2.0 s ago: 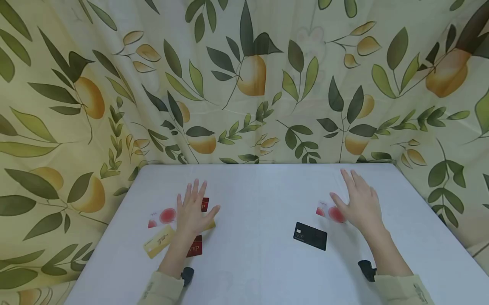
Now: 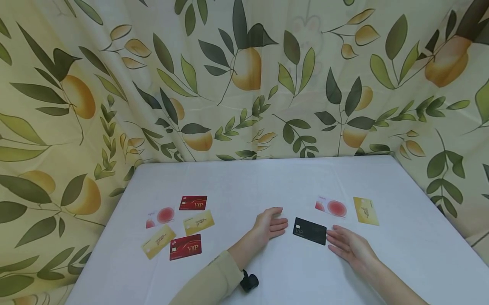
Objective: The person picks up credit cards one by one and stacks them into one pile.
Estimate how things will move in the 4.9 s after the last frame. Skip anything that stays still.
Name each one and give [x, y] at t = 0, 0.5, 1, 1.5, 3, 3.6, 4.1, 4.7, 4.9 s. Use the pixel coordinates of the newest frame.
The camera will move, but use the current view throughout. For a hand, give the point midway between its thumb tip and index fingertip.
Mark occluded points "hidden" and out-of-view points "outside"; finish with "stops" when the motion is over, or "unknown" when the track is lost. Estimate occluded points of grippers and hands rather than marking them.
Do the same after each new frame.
black card: [309, 231] [308, 230] [308, 230] [308, 228] [307, 224] [292, 207] [272, 198] [263, 197] [263, 198]
left hand: [290, 209] [296, 211] [295, 213] [295, 211] [300, 217] [287, 203] [268, 198] [260, 196] [260, 197]
right hand: [344, 226] [342, 226] [342, 225] [341, 223] [330, 224] [316, 208] [295, 196] [284, 194] [283, 196]

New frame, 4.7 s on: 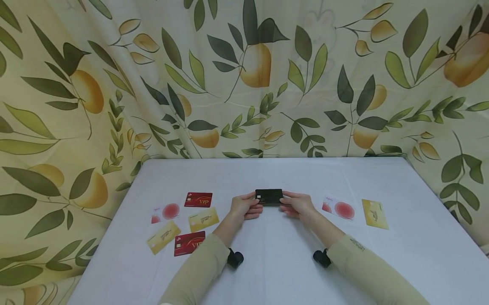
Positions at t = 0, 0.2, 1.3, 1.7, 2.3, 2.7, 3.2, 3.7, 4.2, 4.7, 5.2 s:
left hand: [266, 196] [266, 196] [266, 197] [267, 198] [267, 198] [266, 198] [266, 195] [303, 195] [324, 194] [332, 196] [332, 197]
right hand: [291, 195] [290, 196] [288, 198] [287, 198] [288, 199] [289, 199] [302, 196] [338, 196] [366, 198] [372, 203] [371, 205]

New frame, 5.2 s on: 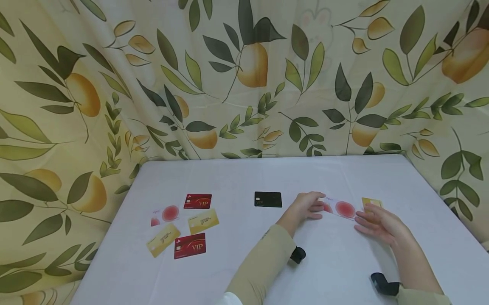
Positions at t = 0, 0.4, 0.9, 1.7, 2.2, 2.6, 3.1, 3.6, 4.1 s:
white card with red circle: [339, 208] [339, 208] [339, 209] [342, 211] [334, 203] [319, 194] [293, 192] [274, 194] [269, 196]
left hand: [332, 196] [331, 196] [330, 196] [334, 203] [330, 200] [313, 192] [289, 190] [272, 193] [266, 197]
right hand: [370, 204] [371, 204] [372, 203] [367, 208] [356, 203] [341, 195] [316, 192] [297, 194] [289, 197]

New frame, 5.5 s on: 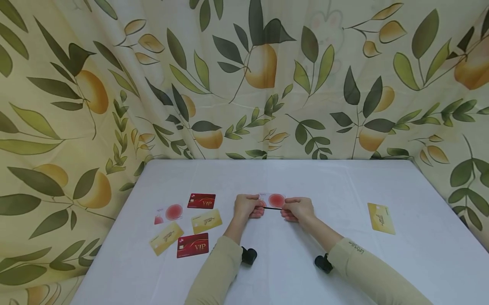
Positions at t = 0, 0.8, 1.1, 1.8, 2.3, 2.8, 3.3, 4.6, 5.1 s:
left hand: [271, 200] [268, 198] [270, 197] [309, 202] [337, 210] [354, 208] [364, 207] [372, 209] [369, 209]
right hand: [292, 203] [296, 201] [309, 199] [354, 208] [385, 207] [407, 209] [418, 212] [409, 214] [407, 214]

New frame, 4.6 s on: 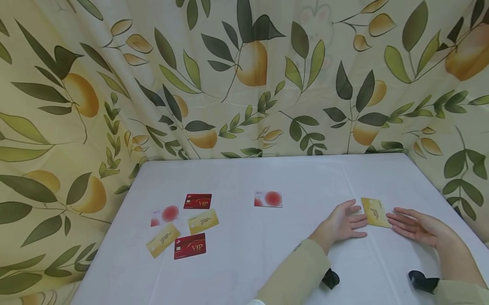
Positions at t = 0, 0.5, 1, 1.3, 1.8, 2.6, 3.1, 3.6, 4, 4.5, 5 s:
gold VIP card: [374, 212] [372, 212] [367, 212] [366, 213] [362, 215] [352, 213] [339, 206] [328, 203] [322, 202] [313, 214] [309, 219]
left hand: [367, 204] [364, 204] [359, 202] [357, 202] [354, 205] [350, 210] [339, 206] [327, 202] [319, 200] [307, 204] [304, 211]
right hand: [404, 207] [401, 207] [396, 207] [392, 210] [386, 211] [371, 209] [356, 203] [342, 201] [338, 200] [326, 208] [320, 212]

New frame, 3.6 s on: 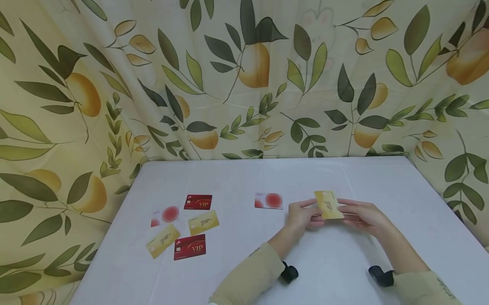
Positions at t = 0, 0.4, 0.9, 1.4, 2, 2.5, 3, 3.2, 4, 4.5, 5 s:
gold VIP card: [329, 205] [323, 204] [314, 216] [310, 221] [302, 206] [286, 194] [275, 195] [272, 196] [268, 200] stops
left hand: [328, 204] [320, 201] [307, 206] [304, 213] [295, 203] [283, 196] [273, 196] [270, 196] stops
right hand: [342, 203] [339, 203] [327, 210] [321, 214] [320, 197] [311, 195] [298, 196] [295, 196] [291, 200] stops

